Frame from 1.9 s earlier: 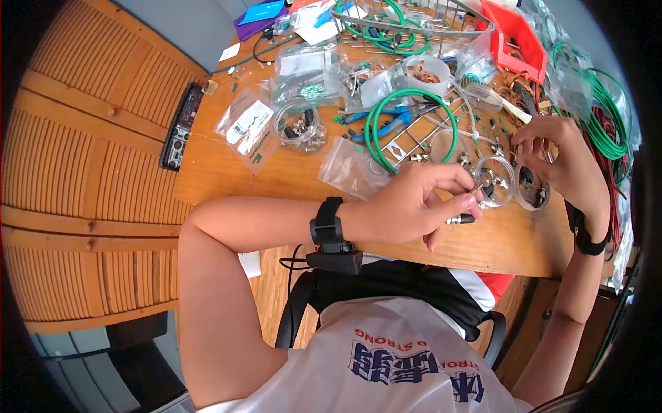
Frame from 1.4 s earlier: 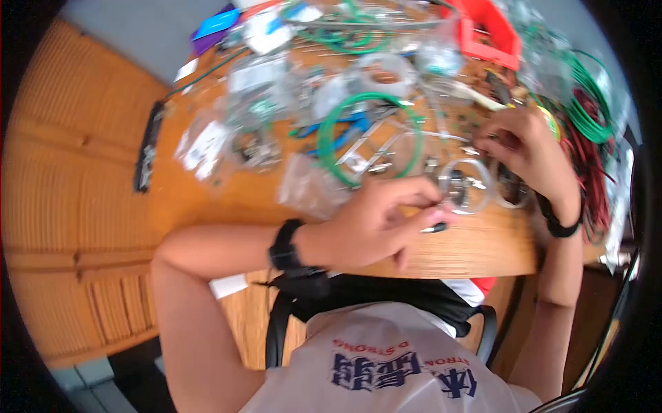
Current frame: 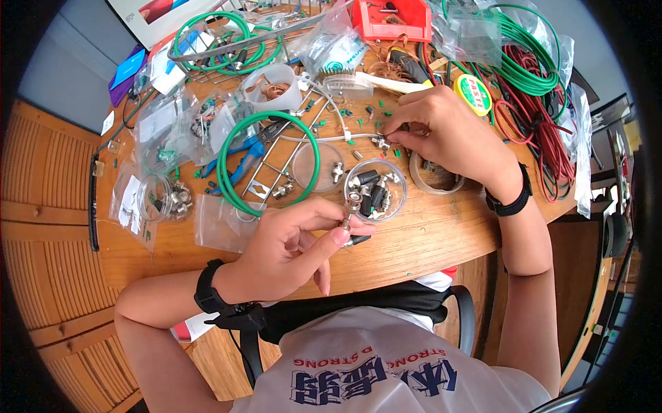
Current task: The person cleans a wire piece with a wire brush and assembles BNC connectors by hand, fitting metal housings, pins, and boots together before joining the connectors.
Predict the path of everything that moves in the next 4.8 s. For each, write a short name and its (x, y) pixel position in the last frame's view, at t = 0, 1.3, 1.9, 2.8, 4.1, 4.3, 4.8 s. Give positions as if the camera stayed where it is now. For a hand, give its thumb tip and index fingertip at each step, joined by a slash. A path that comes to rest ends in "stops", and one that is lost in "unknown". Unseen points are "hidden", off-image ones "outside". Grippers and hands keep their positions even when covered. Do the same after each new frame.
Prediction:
silver double-ended BNC connector: (350, 212) (349, 209) (321, 187) (247, 259) (329, 211) (339, 240) (336, 229)
left hand: (340, 231)/(353, 227) (340, 232)/(354, 225) (317, 214)/(337, 207) (241, 301)/(274, 259) (316, 235)/(332, 232) (321, 260)/(337, 254) (323, 248)/(333, 245)
right hand: (401, 136)/(396, 131) (399, 117)/(398, 109) outside/(282, 385) (340, 398)/(284, 395) (435, 121)/(442, 115) (410, 105)/(421, 103) (411, 124)/(419, 115)

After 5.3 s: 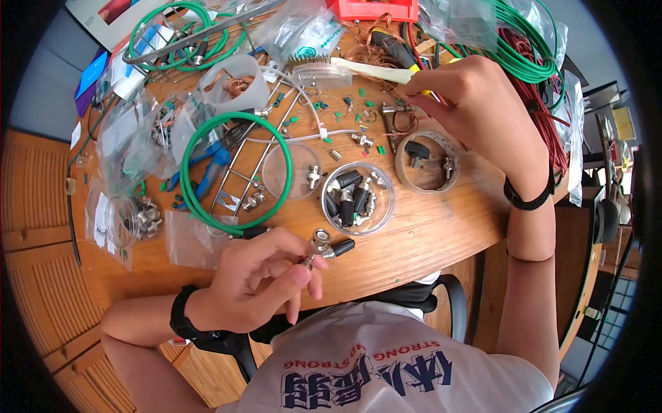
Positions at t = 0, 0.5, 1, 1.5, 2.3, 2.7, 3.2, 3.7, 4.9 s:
right hand: (421, 100)/(425, 94) (420, 109)/(419, 107) (416, 114)/(412, 110) (416, 112)/(412, 109) (412, 118)/(405, 107) (412, 116)/(403, 106) (412, 117)/(402, 103) (412, 118)/(402, 109) (399, 128)/(368, 120)

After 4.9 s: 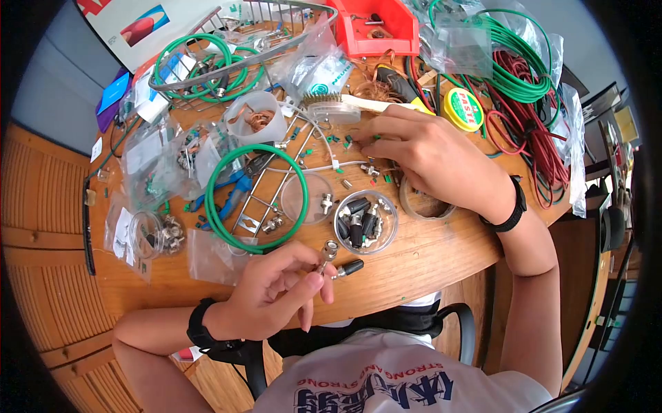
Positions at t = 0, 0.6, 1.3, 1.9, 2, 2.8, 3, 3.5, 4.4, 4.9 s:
silver double-ended BNC connector: (326, 257) (327, 258) (327, 256) (328, 273) (328, 274) (334, 272) (335, 269) (329, 266) (330, 262) (335, 263)
short thin wire piece: hidden hidden hidden hidden hidden (349, 275) hidden hidden hidden (348, 251)
left hand: (315, 278)/(324, 275) (316, 277)/(325, 272) (316, 277)/(327, 271) (311, 271)/(329, 263) (314, 271)/(333, 261) (312, 274)/(331, 264) (318, 274)/(331, 262) (316, 270)/(328, 258) (315, 272)/(325, 260) (316, 273)/(327, 265)
right hand: (402, 158)/(374, 152) (380, 160)/(381, 150) (388, 151)/(387, 140) (387, 224)/(374, 225) (376, 252)/(360, 254) (377, 265)/(357, 271) (377, 257)/(360, 263) (374, 254)/(360, 256) (380, 244)/(360, 239) (381, 241)/(360, 244)

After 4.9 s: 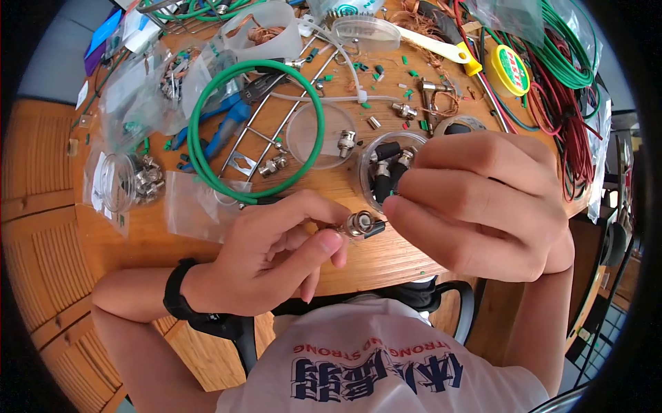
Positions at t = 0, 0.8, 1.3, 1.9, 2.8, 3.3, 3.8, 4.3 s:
silver double-ended BNC connector: (353, 226) (356, 233) (358, 234) (343, 233) (343, 224) (339, 225) (328, 218) (326, 220)
short thin wire piece: (380, 214) (384, 221) (394, 227) (422, 80) hidden hidden hidden hidden
left hand: (327, 238)/(342, 228) (329, 251)/(343, 234) (328, 253)/(342, 239) (327, 252)/(343, 234) (332, 246)/(343, 232) (327, 247)/(340, 233) (335, 243)/(320, 241) (331, 239)/(306, 244)
right hand: (422, 204)/(402, 206) (418, 207)/(401, 200) (422, 211)/(412, 202) (451, 89)/(449, 72) (448, 79)/(456, 69) (446, 94)/(441, 81) (429, 97)/(431, 85) (429, 96)/(431, 88)

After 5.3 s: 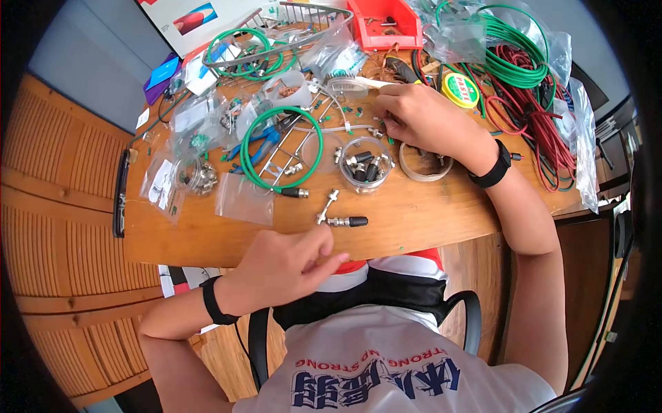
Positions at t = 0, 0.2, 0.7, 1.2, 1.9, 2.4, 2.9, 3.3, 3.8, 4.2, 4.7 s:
left hand: (341, 255)/(318, 255) (351, 268)/(335, 273) (381, 297)/(381, 284) unknown

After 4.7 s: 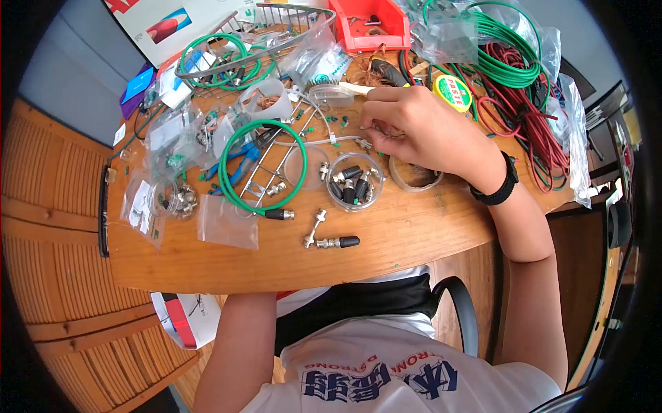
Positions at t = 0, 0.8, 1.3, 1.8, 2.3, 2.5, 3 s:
left hand: (358, 252)/(357, 249) (351, 258)/(350, 255) (344, 276)/(343, 272) (331, 231)/(350, 196) (345, 167)/(356, 175) (399, 291)/(396, 285) (394, 337)/(394, 334)
right hand: (379, 133)/(377, 125) (378, 133)/(377, 125) (384, 127)/(387, 122) (377, 141)/(368, 138) (361, 158)/(355, 151) (372, 106)/(348, 79) (224, 266)/(216, 266)

